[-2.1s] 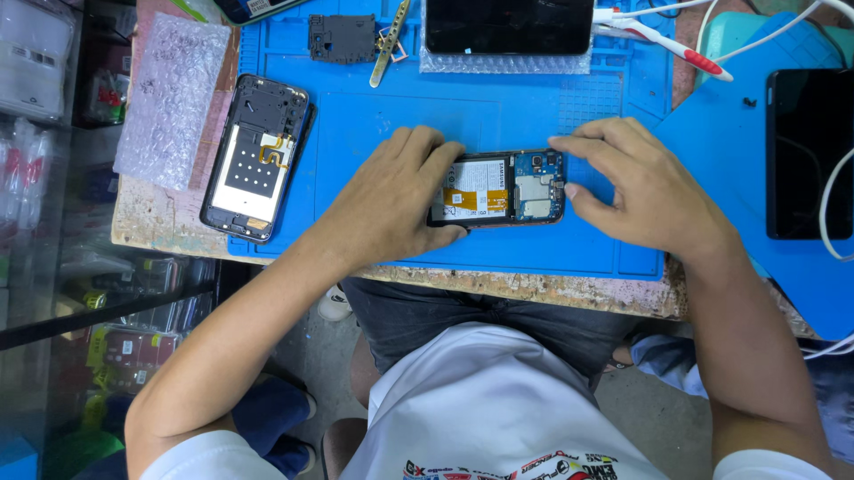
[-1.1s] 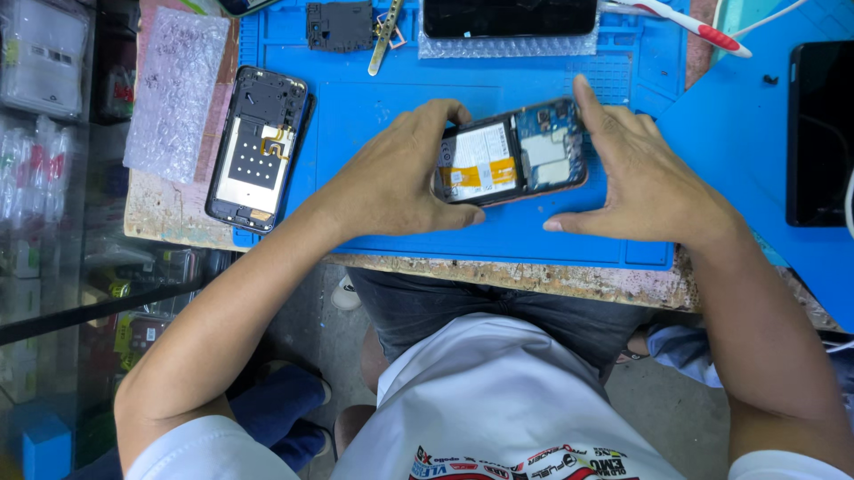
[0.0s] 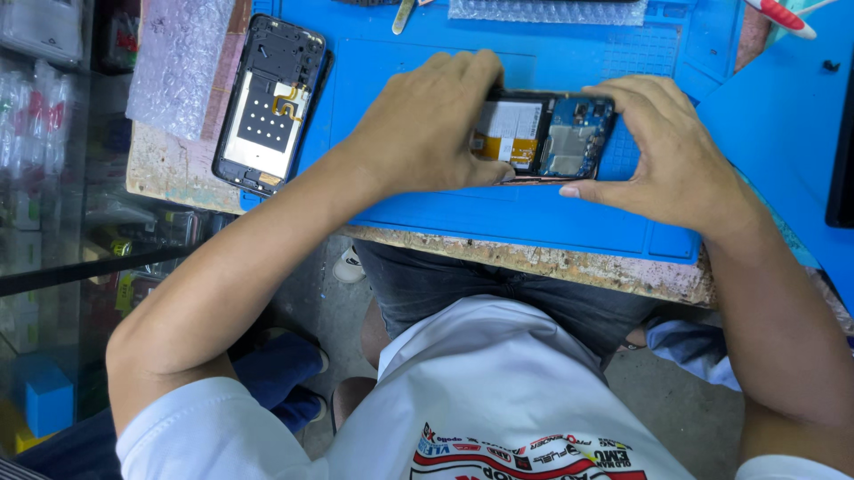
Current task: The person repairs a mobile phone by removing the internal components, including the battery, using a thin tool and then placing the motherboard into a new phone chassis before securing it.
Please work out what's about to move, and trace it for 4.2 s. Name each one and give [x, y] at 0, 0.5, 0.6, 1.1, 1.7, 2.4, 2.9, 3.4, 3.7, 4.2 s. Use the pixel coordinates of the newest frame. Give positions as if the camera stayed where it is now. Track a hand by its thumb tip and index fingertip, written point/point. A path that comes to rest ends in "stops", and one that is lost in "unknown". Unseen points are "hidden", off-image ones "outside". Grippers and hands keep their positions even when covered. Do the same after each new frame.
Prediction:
opened phone with exposed battery and motherboard: [523, 136] [430, 143] [443, 187] [463, 193] [458, 189] stops
pink phone back cover: [534, 179] [542, 114] [551, 101] [569, 66] [589, 50] [572, 95] [535, 87] [542, 19] outside [528, 82]
left hand: [502, 167]/[487, 80] [431, 202]/[398, 93] [434, 222]/[417, 124] [460, 216]/[450, 134] [550, 158]/[547, 154] outside [467, 64]/[473, 15] [453, 50]/[453, 25] [450, 38]/[452, 19] [435, 84]/[435, 56]
right hand: [569, 194]/[588, 94] [599, 167]/[629, 66] [607, 156]/[645, 55] [623, 124]/[682, 25] [635, 108]/[702, 10] [622, 142]/[668, 38] [595, 140]/[640, 25] [621, 47]/outside [618, 33]/outside [612, 68]/outside

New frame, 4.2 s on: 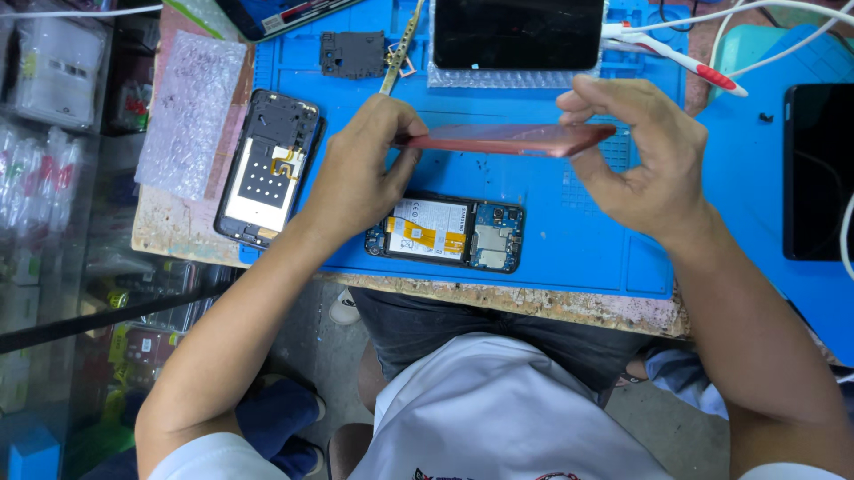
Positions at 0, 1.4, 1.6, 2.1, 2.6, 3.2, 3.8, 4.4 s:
pink phone back cover: [507, 139] [518, 44] [525, 36] [543, 28] stops
left hand: [417, 149]/[415, 128] [439, 9]/outside outside [441, 168]/[439, 158] [459, 159]/[455, 150] [464, 147]/[463, 135] [465, 151]/[459, 147] [398, 61]/[395, 55]
right hand: [571, 136]/[580, 77] [567, 142]/[581, 137] [566, 142]/[576, 137] [599, 155]/[597, 146] [626, 154]/[636, 141] [625, 115]/[639, 114] [511, 163]/[510, 153] [449, 67]/[461, 60]

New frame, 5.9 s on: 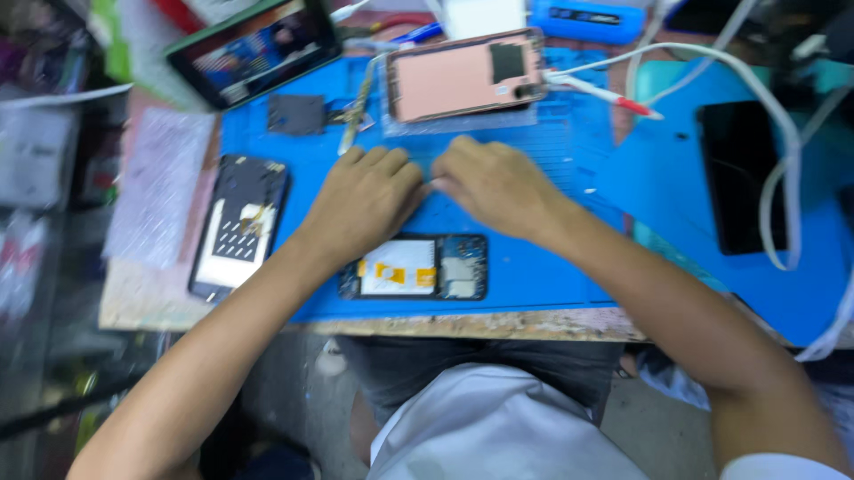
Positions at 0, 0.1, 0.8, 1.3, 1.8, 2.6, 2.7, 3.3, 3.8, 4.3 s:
opened phone with exposed battery and motherboard: [414, 267] [414, 267] [414, 267] [414, 267] [414, 267] [414, 267] [414, 267] [439, 259] [437, 253] [437, 261]
left hand: [427, 196]/[412, 189] [438, 197]/[432, 187] [430, 201]/[419, 190] [428, 209]/[422, 207] [442, 195]/[435, 189] [320, 94]/[315, 95] [325, 95]/[320, 93] [341, 240]/[341, 210] [363, 243]/[349, 216] [389, 257]/[378, 235]
right hand: [440, 193]/[446, 181] [451, 198]/[454, 186] [473, 175]/[483, 164] [460, 193]/[470, 185] [453, 214]/[460, 204] [450, 217]/[457, 207] [450, 221]/[456, 213] [411, 156]/[418, 144] [345, 85]/[349, 71] [511, 213]/[516, 209]

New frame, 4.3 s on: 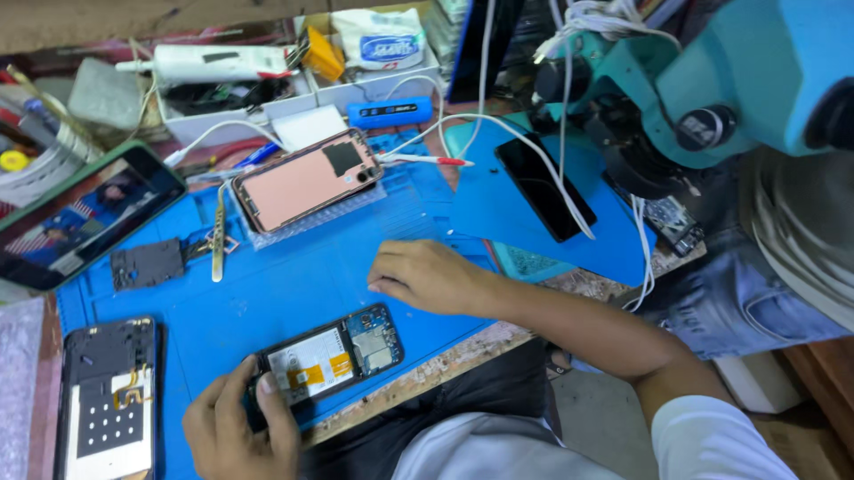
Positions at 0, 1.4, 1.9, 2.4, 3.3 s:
opened phone with exposed battery and motherboard: [324, 360] [311, 344] [303, 339] [306, 323] [315, 324]
left hand: [270, 382]/[249, 366] [269, 366]/[236, 345] [287, 392]/[232, 328] [261, 399]/[174, 326] [267, 402]/[189, 335]
right hand: [372, 292]/[375, 286] [158, 204]/[139, 195] [371, 360]/[338, 287] [363, 296]/[340, 253] [382, 341]/[347, 266]

